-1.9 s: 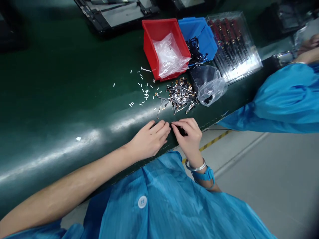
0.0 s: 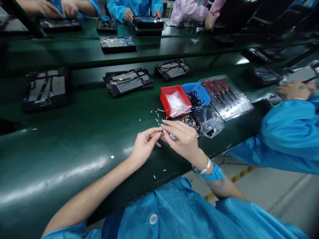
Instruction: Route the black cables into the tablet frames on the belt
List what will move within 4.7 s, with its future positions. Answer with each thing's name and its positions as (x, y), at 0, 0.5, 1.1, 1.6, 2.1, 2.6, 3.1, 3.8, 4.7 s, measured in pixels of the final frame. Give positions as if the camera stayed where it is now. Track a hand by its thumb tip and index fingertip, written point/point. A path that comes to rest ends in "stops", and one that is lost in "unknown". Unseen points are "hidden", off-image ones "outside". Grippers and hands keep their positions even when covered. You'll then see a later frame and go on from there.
open tablet frame on black pad: (129, 80) (129, 80) (129, 80) (129, 80) (126, 80) (124, 80) (147, 78) (145, 146) (145, 146)
thin black flex cable: (162, 131) (154, 125) (153, 128) (154, 126) (166, 116) (165, 117) (167, 116) (132, 155) (124, 148)
left hand: (165, 133)/(166, 132) (156, 124)/(154, 118) (156, 128)/(153, 114) (147, 118)/(146, 111) unknown
right hand: (165, 129)/(160, 129) (162, 120)/(157, 121) (178, 110)/(171, 108) (159, 121)/(156, 124) (169, 115)/(166, 117) (168, 115)/(167, 118) (170, 115)/(166, 118) (131, 147)/(134, 141) (124, 140)/(125, 140)

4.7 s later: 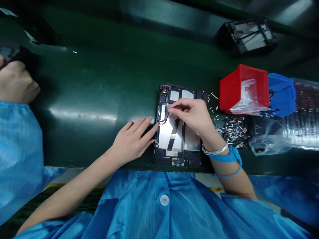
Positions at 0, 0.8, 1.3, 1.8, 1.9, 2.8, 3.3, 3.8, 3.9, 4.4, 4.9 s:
open tablet frame on black pad: (179, 127) (179, 127) (179, 127) (180, 127) (178, 127) (179, 72) (179, 22) hidden hidden hidden hidden
thin black flex cable: hidden hidden hidden hidden hidden (206, 139) (202, 133) (209, 143) stops
left hand: (153, 138)/(159, 126) (158, 139)/(165, 123) (164, 129)/(168, 118) (156, 149)/(157, 132) (156, 152)/(155, 133) unknown
right hand: (168, 109)/(168, 110) (165, 106)/(169, 109) (196, 109)/(193, 108) (196, 141)/(200, 130) (193, 141)/(196, 129) (205, 144)/(203, 135) (251, 153)/(244, 151) (249, 159)/(241, 156) (249, 159)/(242, 156) (238, 156)/(234, 154) (217, 145)/(214, 146)

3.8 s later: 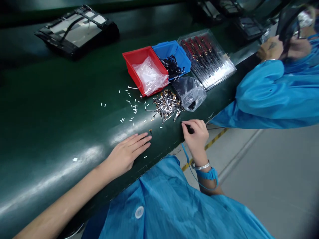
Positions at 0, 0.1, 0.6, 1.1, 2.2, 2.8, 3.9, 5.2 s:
thin black flex cable: (150, 133) (150, 132) (150, 134) (149, 133) (149, 134) (149, 133) (145, 139) (109, 127)
left hand: (134, 150)/(151, 145) (135, 151)/(151, 146) (145, 155)/(152, 144) (144, 154)/(152, 144) (144, 153)/(152, 143) (144, 153)/(152, 143) (131, 144)/(142, 140) (113, 129)/(113, 117)
right hand: (185, 121)/(181, 123) (186, 122)/(182, 122) (178, 125)/(176, 125) (154, 131)/(153, 133) (157, 134)/(148, 132) (156, 134)/(148, 131) (149, 139)/(149, 140) (115, 120)/(112, 121)

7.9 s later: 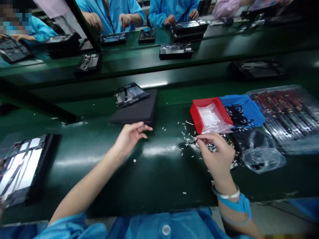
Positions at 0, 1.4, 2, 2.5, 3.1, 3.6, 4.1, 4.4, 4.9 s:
open tablet frame on black pad: (133, 100) (133, 100) (166, 141) (168, 141) stops
thin black flex cable: (192, 141) (195, 142) (181, 150) (151, 137) (151, 138) (151, 138) (152, 138) (152, 136) (152, 139)
left hand: (142, 117)/(144, 121) (123, 98)/(119, 95) (150, 120)/(149, 115) (141, 150)/(145, 141) (140, 151)/(148, 145) (145, 153)/(151, 145) (150, 157)/(154, 143) (152, 158)/(156, 144) (153, 142)/(155, 133)
right hand: (198, 137)/(196, 139) (200, 139)/(197, 142) (185, 145)/(187, 146) (149, 132)/(153, 131) (150, 132)/(153, 133) (147, 131)/(152, 131) (150, 131)/(152, 131) (151, 131)/(152, 132) (166, 132)/(165, 132)

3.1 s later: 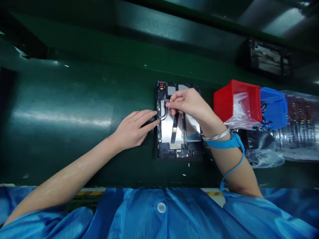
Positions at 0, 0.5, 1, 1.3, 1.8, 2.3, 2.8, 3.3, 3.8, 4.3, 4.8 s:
open tablet frame on black pad: (178, 121) (178, 121) (178, 121) (178, 121) (178, 121) (176, 119) (149, 43) (160, 42) (178, 41) (178, 41) hidden
thin black flex cable: hidden hidden hidden hidden hidden hidden (225, 153) (216, 146) (215, 161) stops
left hand: (147, 127)/(159, 122) (153, 130)/(162, 122) (159, 136)/(166, 121) (162, 138)/(167, 122) (166, 119)/(169, 108) (158, 152)/(158, 130) (129, 71)/(128, 51) unknown
right hand: (164, 106)/(169, 108) (162, 103)/(167, 105) (164, 104)/(167, 105) (164, 104)/(166, 106) (189, 111)/(185, 111) (193, 136)/(196, 130) (229, 157)/(222, 157) (228, 157)/(226, 157) (238, 174)/(229, 169) (261, 167)/(252, 164) (242, 168)/(233, 164)

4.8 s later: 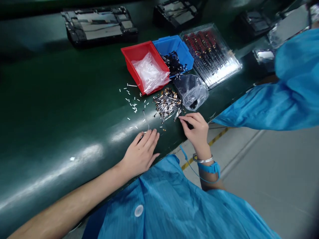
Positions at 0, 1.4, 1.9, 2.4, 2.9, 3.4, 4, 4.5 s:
thin black flex cable: (161, 129) (163, 133) (163, 134) (149, 134) (144, 128) (146, 100) (126, 94) (120, 95)
left hand: (159, 152)/(158, 134) (163, 160)/(165, 140) (162, 160)/(165, 140) (134, 131)/(144, 125) (142, 130)/(144, 136) (147, 104)/(150, 106) (127, 97)/(135, 102) (122, 96)/(124, 80)
right hand: (183, 118)/(178, 119) (167, 131)/(166, 133) (167, 138)/(163, 133) (155, 138)/(157, 139) (148, 127)/(152, 133) (150, 100)/(145, 103) (126, 89)/(124, 95) (122, 89)/(120, 93)

